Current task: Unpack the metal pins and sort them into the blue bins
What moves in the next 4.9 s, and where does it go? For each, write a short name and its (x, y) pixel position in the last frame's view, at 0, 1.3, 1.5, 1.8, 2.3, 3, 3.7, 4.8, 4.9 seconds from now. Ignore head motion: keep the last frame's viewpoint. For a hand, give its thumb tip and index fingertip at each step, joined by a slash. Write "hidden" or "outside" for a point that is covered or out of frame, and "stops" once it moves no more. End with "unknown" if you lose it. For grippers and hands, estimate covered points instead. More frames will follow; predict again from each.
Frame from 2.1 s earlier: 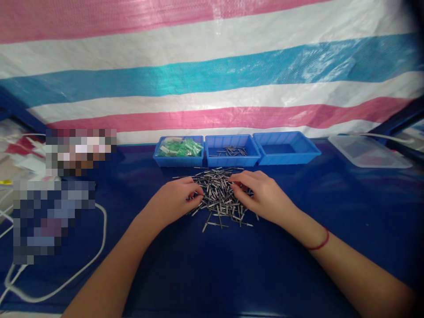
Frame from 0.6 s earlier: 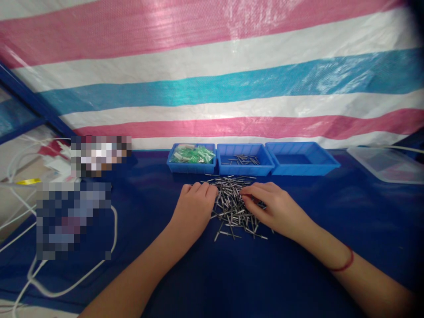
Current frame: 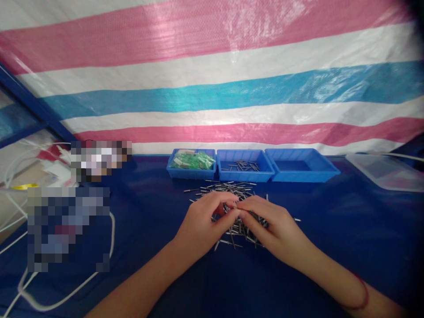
small metal pin: (237, 206) (244, 200) (252, 160) hidden hidden hidden hidden hidden hidden
left hand: (237, 211)/(237, 203) (233, 205)/(238, 203) (218, 196)/(224, 191) (209, 193)/(219, 189) (228, 196)/(227, 196) (229, 194)/(227, 193) (230, 200)/(228, 200) (243, 216)/(245, 218) (242, 216)/(243, 218)
right hand: (241, 215)/(232, 215) (251, 200)/(255, 212) (258, 159)/(261, 171) (253, 172)/(254, 179) (250, 194)/(249, 200) (250, 197)/(247, 201) (247, 201)/(246, 205) (242, 215)/(235, 211) (244, 217)/(232, 212)

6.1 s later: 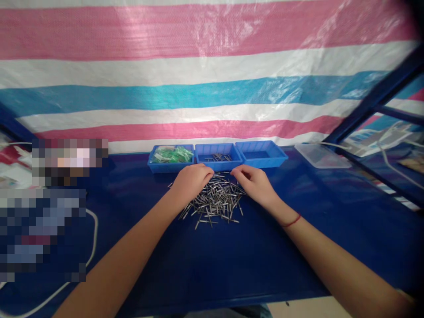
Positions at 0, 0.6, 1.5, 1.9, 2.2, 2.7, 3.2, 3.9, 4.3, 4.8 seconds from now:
small metal pin: hidden hidden (215, 190) (216, 185) (227, 148) hidden hidden hidden hidden hidden
left hand: (212, 176)/(212, 178) (215, 176)/(211, 178) (221, 195)/(216, 199) (215, 190)/(213, 188) (213, 188)/(213, 180) (210, 179)/(213, 178) (215, 178)/(213, 182) (220, 186)/(221, 186) (218, 186)/(221, 185) (219, 189)/(223, 191)
right hand: (234, 171)/(232, 178) (231, 178)/(229, 183) (220, 192)/(213, 188) (222, 186)/(217, 190) (230, 150)/(223, 160) (238, 168)/(234, 178) (235, 172)/(232, 183) (223, 186)/(222, 193) (223, 188)/(221, 188) (225, 193)/(225, 192)

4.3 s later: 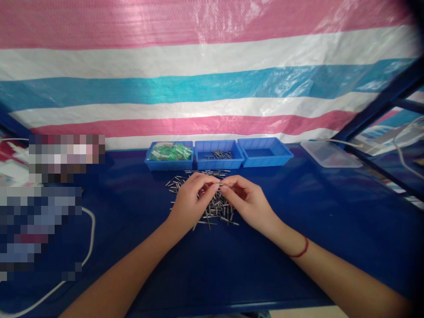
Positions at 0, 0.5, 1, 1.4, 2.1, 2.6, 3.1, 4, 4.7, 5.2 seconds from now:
small metal pin: (220, 185) (222, 188) (223, 144) hidden hidden hidden hidden hidden hidden hidden
small metal pin: hidden hidden hidden hidden hidden (222, 193) (221, 192) (222, 186) (220, 147) hidden
left hand: (216, 186)/(220, 185) (218, 189)/(222, 191) (214, 186)/(216, 179) (211, 195)/(216, 198) (212, 195)/(218, 195) (222, 198)/(222, 204) (225, 200)/(223, 203) (218, 191)/(219, 190) (203, 187)/(205, 189) (186, 185)/(192, 180)
right hand: (221, 189)/(220, 188) (224, 194)/(224, 193) (224, 142)/(228, 146) (239, 173)/(236, 175) (240, 188)/(234, 193) (226, 196)/(219, 199) (221, 191)/(224, 192) (226, 190)/(221, 188) (225, 149)/(224, 155) (227, 173)/(224, 176)

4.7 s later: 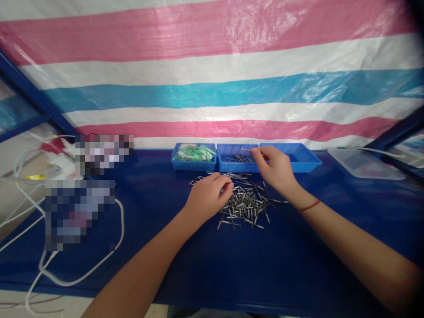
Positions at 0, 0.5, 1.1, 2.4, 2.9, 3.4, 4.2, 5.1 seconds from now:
small metal pin: hidden hidden hidden hidden hidden (238, 194) (242, 186) (240, 179)
left hand: (231, 186)/(231, 188) (212, 184)/(218, 179) (211, 192)/(214, 194) (220, 196)/(216, 199) (217, 190)/(214, 190) (235, 194)/(238, 196) (239, 187)/(244, 186) (234, 185)/(235, 180)
right hand: (252, 151)/(249, 157) (254, 174)/(250, 178) (250, 182)/(246, 185) (245, 188)/(241, 191) (245, 190)/(240, 192) (239, 199)/(235, 203) (242, 192)/(242, 191) (246, 177)/(247, 185)

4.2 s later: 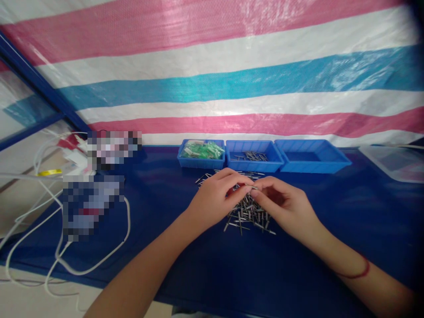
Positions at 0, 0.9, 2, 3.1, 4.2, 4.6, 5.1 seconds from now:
left hand: (249, 189)/(255, 187) (243, 185)/(244, 180) (232, 214)/(229, 216) (231, 205)/(228, 208) (257, 194)/(260, 198) (261, 197)/(260, 202) (260, 199)/(258, 200)
right hand: (252, 193)/(251, 193) (257, 177)/(258, 186) (267, 177)/(263, 175) (256, 190)/(252, 190) (260, 189)/(256, 186) (258, 191)/(259, 191) (262, 197)/(255, 192)

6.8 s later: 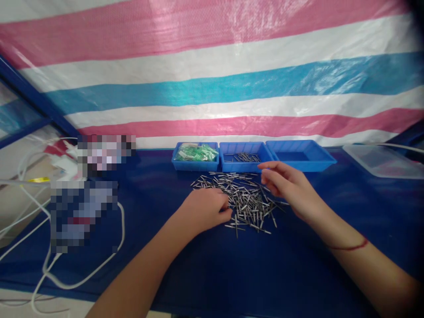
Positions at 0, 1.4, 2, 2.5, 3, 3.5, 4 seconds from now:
small metal pin: hidden (245, 191) (244, 189) (244, 186) (251, 152) hidden hidden
left hand: (228, 211)/(221, 213) (248, 197)/(246, 203) (246, 196)/(244, 197) (244, 193)/(240, 195) (219, 183)/(218, 186) (244, 216)/(244, 219) (239, 216)/(235, 216)
right hand: (260, 169)/(257, 167) (246, 193)/(243, 189) (250, 194)/(243, 187) (247, 192)/(242, 196) (255, 148)/(253, 158) (268, 170)/(267, 167) (262, 177)/(259, 175)

